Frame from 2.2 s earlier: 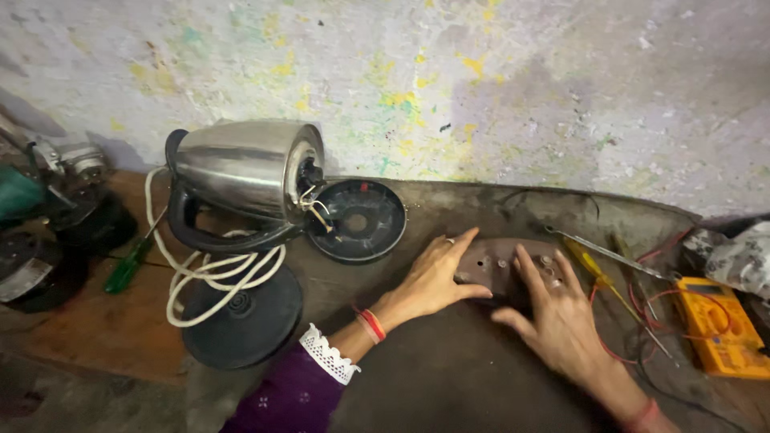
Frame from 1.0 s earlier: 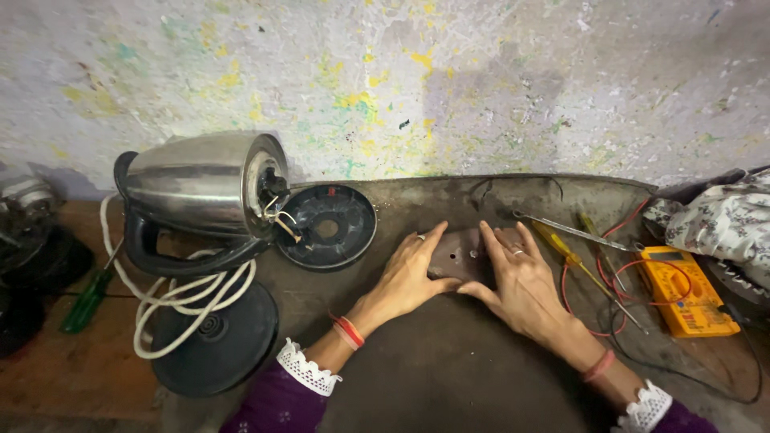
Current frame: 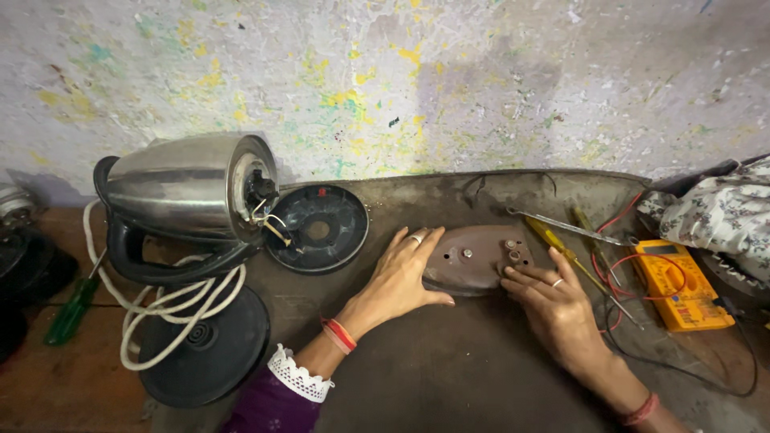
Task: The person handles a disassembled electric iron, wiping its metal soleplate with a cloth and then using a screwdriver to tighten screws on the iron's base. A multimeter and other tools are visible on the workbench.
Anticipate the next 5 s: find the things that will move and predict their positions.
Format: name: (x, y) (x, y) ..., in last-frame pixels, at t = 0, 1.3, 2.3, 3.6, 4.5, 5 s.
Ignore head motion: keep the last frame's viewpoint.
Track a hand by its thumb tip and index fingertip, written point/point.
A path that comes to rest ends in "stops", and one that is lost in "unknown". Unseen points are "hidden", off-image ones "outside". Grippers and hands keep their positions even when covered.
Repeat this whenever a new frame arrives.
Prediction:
dark piece of sandpaper: (510, 292) (463, 291) (507, 296) (536, 269) hidden hidden
left hand: (450, 302)/(437, 227) (442, 299)/(437, 226) (447, 300)/(438, 223) (455, 291)/(437, 228) (461, 291)/(436, 229) (480, 291)/(449, 219)
right hand: (518, 298)/(505, 281) (471, 289)/(459, 283) (520, 288)/(510, 284) (533, 265)/(531, 249) (535, 258)/(523, 240) (525, 260)/(521, 238)

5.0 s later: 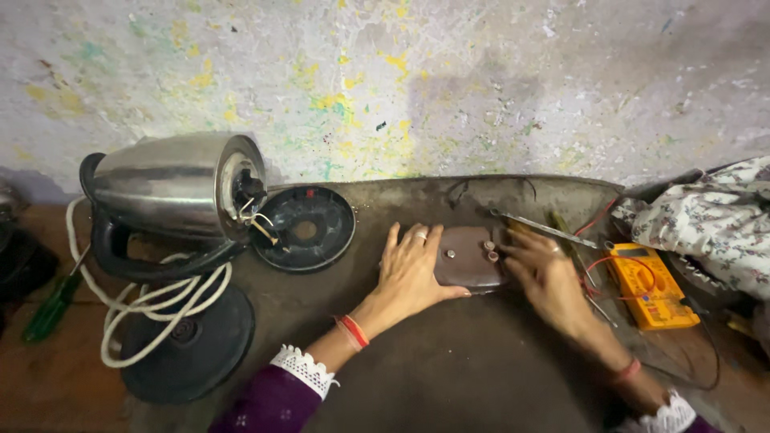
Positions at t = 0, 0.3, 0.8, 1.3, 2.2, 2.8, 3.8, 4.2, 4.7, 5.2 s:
left hand: (465, 294)/(436, 223) (465, 296)/(438, 227) (465, 295)/(439, 227) (466, 294)/(440, 225) (469, 298)/(441, 204) (469, 300)/(443, 208) (469, 298)/(442, 210) (467, 297)/(445, 212) (467, 304)/(448, 214) (440, 307)/(438, 208)
right hand: (508, 263)/(505, 243) (492, 284)/(498, 237) (489, 279)/(496, 231) (486, 275)/(497, 226) (505, 320)/(514, 266) (503, 320)/(514, 264) (490, 295)/(508, 242) (490, 298)/(509, 243) (542, 296)/(553, 263) (517, 311)/(523, 214)

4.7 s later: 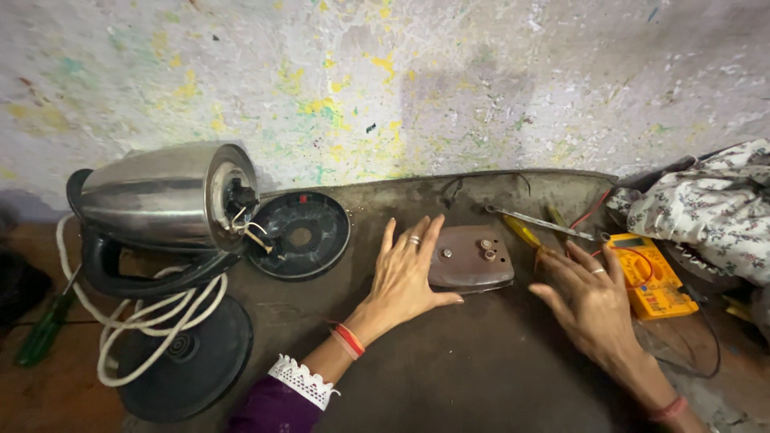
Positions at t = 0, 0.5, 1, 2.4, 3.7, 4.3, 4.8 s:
metal iron soleplate: (458, 257) (458, 257) (465, 259) (466, 250) (453, 222) (450, 231) (453, 240)
left hand: (461, 303)/(437, 214) (435, 307)/(427, 209) (433, 306)/(432, 207) (431, 272)/(424, 236) (419, 202)/(394, 222) (417, 203)/(387, 232) (419, 214)/(398, 231)
right hand: (535, 291)/(544, 257) (511, 306)/(512, 210) (502, 304)/(484, 205) (511, 250)/(516, 197) (495, 203)/(502, 192) (493, 203)/(492, 206) (491, 209)/(490, 217)

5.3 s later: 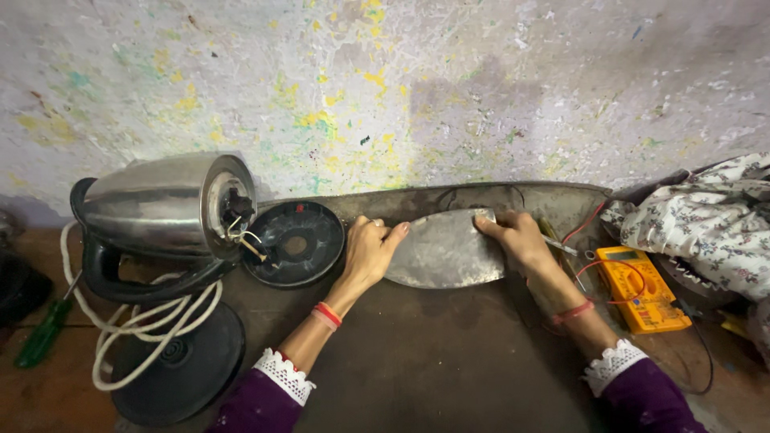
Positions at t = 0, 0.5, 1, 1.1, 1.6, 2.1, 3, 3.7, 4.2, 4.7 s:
dark piece of sandpaper: (525, 298) (525, 298) (525, 298) (525, 298) (525, 300) (505, 269) hidden hidden hidden hidden
left hand: (407, 229)/(385, 248) (406, 230)/(385, 246) (409, 237)/(391, 232) (409, 236)/(392, 232) (410, 287)/(395, 229) stops
right hand: (479, 222)/(481, 232) (482, 231)/(494, 216) (515, 239)/(521, 240) (511, 272)/(515, 259) (515, 300)/(521, 269) (501, 253)/(502, 247) (404, 354)/(405, 262) (435, 279)/(457, 211) (376, 322)/(397, 235) (393, 279)/(435, 207)

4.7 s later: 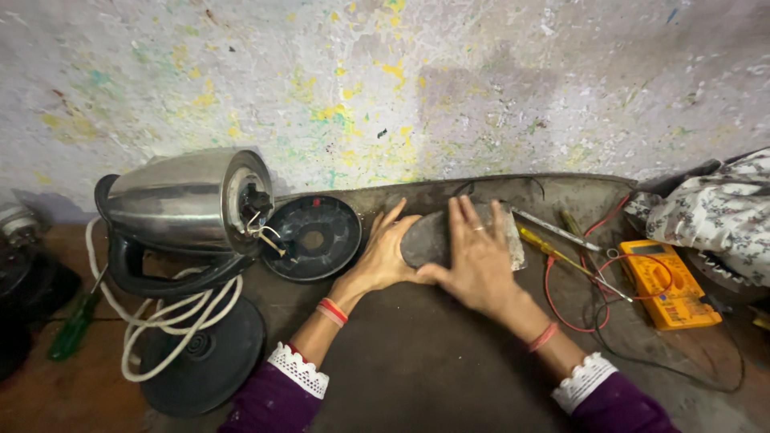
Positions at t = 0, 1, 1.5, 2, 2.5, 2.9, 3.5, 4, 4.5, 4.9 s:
right hand: (414, 273)/(458, 199) (423, 311)/(442, 229) (427, 274)/(454, 198) (452, 314)/(479, 232) (418, 331)/(428, 253) (415, 335)/(426, 247) (515, 252)/(517, 209) (486, 291)/(496, 227) (491, 293)/(503, 236) (478, 256)/(491, 207)

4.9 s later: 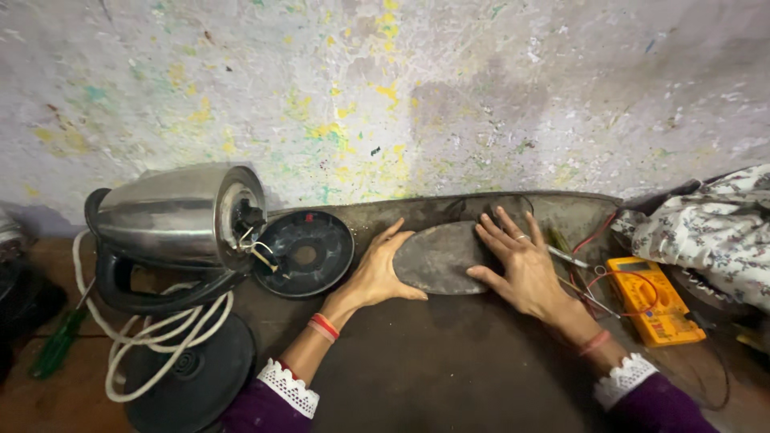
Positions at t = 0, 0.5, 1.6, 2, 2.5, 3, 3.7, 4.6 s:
dark piece of sandpaper: (488, 253) (485, 248) (470, 299) (478, 287) (488, 271) (498, 256) hidden hidden
right hand: (469, 272)/(481, 223) (459, 293)/(480, 241) (470, 303)/(462, 270) (455, 294)/(450, 260) (479, 298)/(469, 273) (494, 270)/(495, 246) (407, 289)/(404, 268) (422, 288)/(413, 270)

